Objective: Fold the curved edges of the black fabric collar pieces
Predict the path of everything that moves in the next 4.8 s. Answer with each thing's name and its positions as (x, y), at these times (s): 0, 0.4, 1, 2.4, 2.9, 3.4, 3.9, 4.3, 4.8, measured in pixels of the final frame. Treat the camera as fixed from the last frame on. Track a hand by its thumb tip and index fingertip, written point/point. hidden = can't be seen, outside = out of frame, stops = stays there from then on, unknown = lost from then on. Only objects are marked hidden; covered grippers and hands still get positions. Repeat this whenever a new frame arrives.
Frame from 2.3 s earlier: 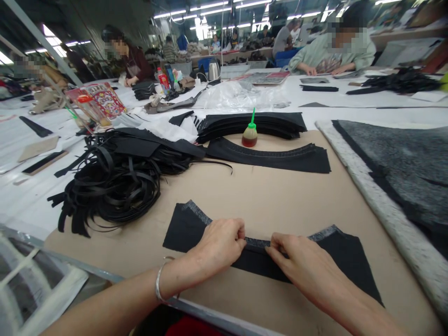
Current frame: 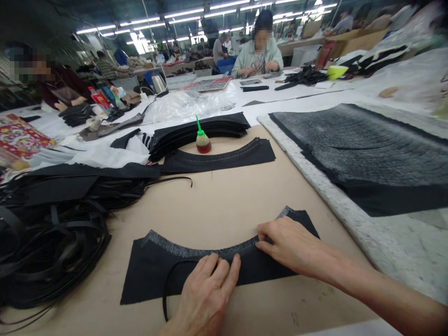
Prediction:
black curved fabric collar piece: (227, 266) (225, 267) (233, 266) (233, 267) (233, 266) (232, 267) (226, 267) (226, 267) (239, 268)
thin black reinforcing strip: (218, 258) (218, 257) (224, 260) (223, 260) (223, 260) (222, 260) (220, 260) (221, 260) (235, 258)
left hand: (223, 279)/(240, 255) (231, 278)/(249, 255) (246, 273)/(263, 247) (253, 262)/(265, 245) (254, 264)/(265, 244) (254, 264)/(266, 245) (261, 274)/(267, 245) (257, 272)/(267, 245) (246, 278)/(252, 256)
right hand: (263, 239)/(268, 248) (259, 240)/(269, 242) (287, 222)/(289, 226) (291, 215)/(292, 219) (293, 213)/(298, 220) (293, 215)/(295, 220) (293, 217)/(295, 215) (289, 216)/(294, 218) (258, 254)/(252, 248)

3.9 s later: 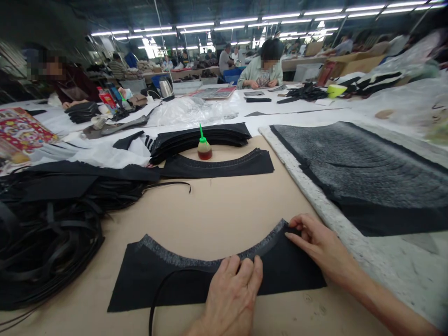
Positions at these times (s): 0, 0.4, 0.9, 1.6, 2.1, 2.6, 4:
black curved fabric collar piece: (218, 278) (219, 278) (232, 280) (225, 279) (222, 279) (219, 280) (198, 279)
thin black reinforcing strip: (214, 271) (214, 270) (228, 269) (222, 267) (220, 266) (217, 266) (201, 265)
left hand: (254, 288)/(261, 258) (250, 285)/(261, 258) (238, 291)/(245, 268) (175, 263)/(177, 262) (169, 264)/(172, 263) (169, 262)/(171, 254) (150, 249)/(150, 240)
right hand: (288, 231)/(291, 230) (284, 230)/(289, 232) (251, 267)/(246, 260) (236, 281)/(211, 271) (236, 279)/(209, 271) (225, 286)/(194, 273) (174, 275)/(156, 257)

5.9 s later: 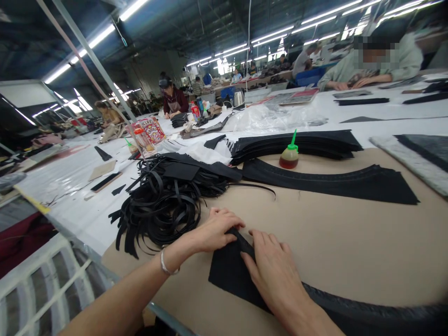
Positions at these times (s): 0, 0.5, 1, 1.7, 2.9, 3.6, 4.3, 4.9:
black curved fabric collar piece: (308, 306) (304, 302) (299, 300) (294, 296) (331, 317) (331, 318) (341, 322) (348, 327)
left hand: (235, 237)/(246, 230) (235, 236)/(239, 240) (223, 236)/(239, 241) (220, 248)/(234, 242) (242, 254)/(254, 257) (242, 252)/(254, 263) (241, 267)/(260, 262) (251, 274)/(265, 264)
right hand: (249, 250)/(248, 239) (248, 249)/(243, 247) (252, 259)/(240, 248) (248, 254)/(233, 236) (264, 266)/(259, 267) (268, 269)/(257, 269) (277, 279)/(267, 284) (287, 288)/(281, 297)

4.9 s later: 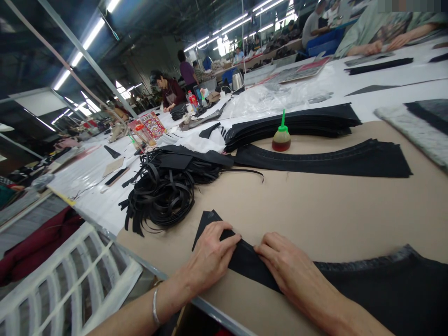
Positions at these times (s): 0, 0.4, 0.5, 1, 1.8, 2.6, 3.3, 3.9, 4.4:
black curved fabric collar piece: (308, 282) (305, 282) (306, 285) (306, 284) (312, 294) (323, 315) (332, 324) (331, 335) outside
left hand: (231, 245)/(244, 236) (232, 262)/(252, 248) (234, 259)/(252, 251) (257, 263)/(269, 253) (276, 282)/(292, 269) (293, 285)/(316, 292) (302, 311)/(325, 296) (301, 313)/(332, 311) (331, 327)/outside
right hand: (262, 254)/(256, 262) (264, 256)/(258, 260) (265, 258)/(262, 259) (284, 265)/(277, 268) (299, 274)/(295, 280) (333, 300)/(316, 295) (346, 309)/(344, 323) (349, 324)/(340, 320) outside

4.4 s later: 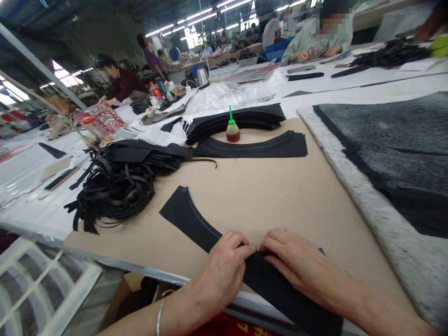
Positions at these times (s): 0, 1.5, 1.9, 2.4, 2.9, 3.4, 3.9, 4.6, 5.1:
black curved fabric collar piece: (242, 263) (237, 254) (233, 247) (235, 247) (237, 249) (237, 249) (238, 250) (238, 249) (235, 247)
left hand: (243, 255)/(261, 257) (256, 274)/(276, 265) (269, 264)/(282, 258) (270, 271)/(290, 261) (274, 276)/(297, 264) (277, 276)/(302, 265) (286, 280)/(312, 275) (290, 284)/(312, 274) (299, 291)/(313, 276)
right hand: (269, 258)/(266, 263) (292, 270)/(288, 272) (290, 267)/(285, 268) (310, 273)/(297, 272) (322, 282)/(303, 268) (325, 278)/(309, 272) (328, 280)/(314, 280) (341, 287)/(320, 279) (341, 311)/(311, 272)

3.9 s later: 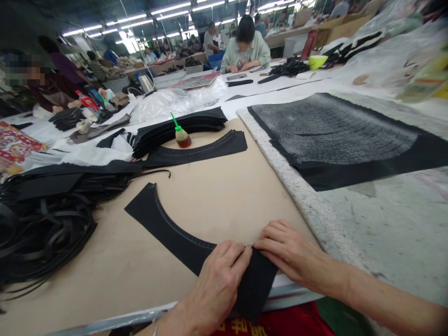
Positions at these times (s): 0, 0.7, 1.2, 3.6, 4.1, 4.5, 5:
black curved fabric collar piece: (194, 254) (193, 253) (192, 253) (205, 236) (194, 230) (210, 160) (196, 161)
left hand: (238, 263)/(256, 250) (241, 265)/(257, 248) (247, 268)/(257, 250) (164, 202)/(162, 189) (143, 200)/(140, 195) (142, 145)/(139, 146) (165, 158)/(165, 155)
right hand: (264, 249)/(257, 254) (274, 251)/(261, 251) (276, 270)/(254, 248) unknown

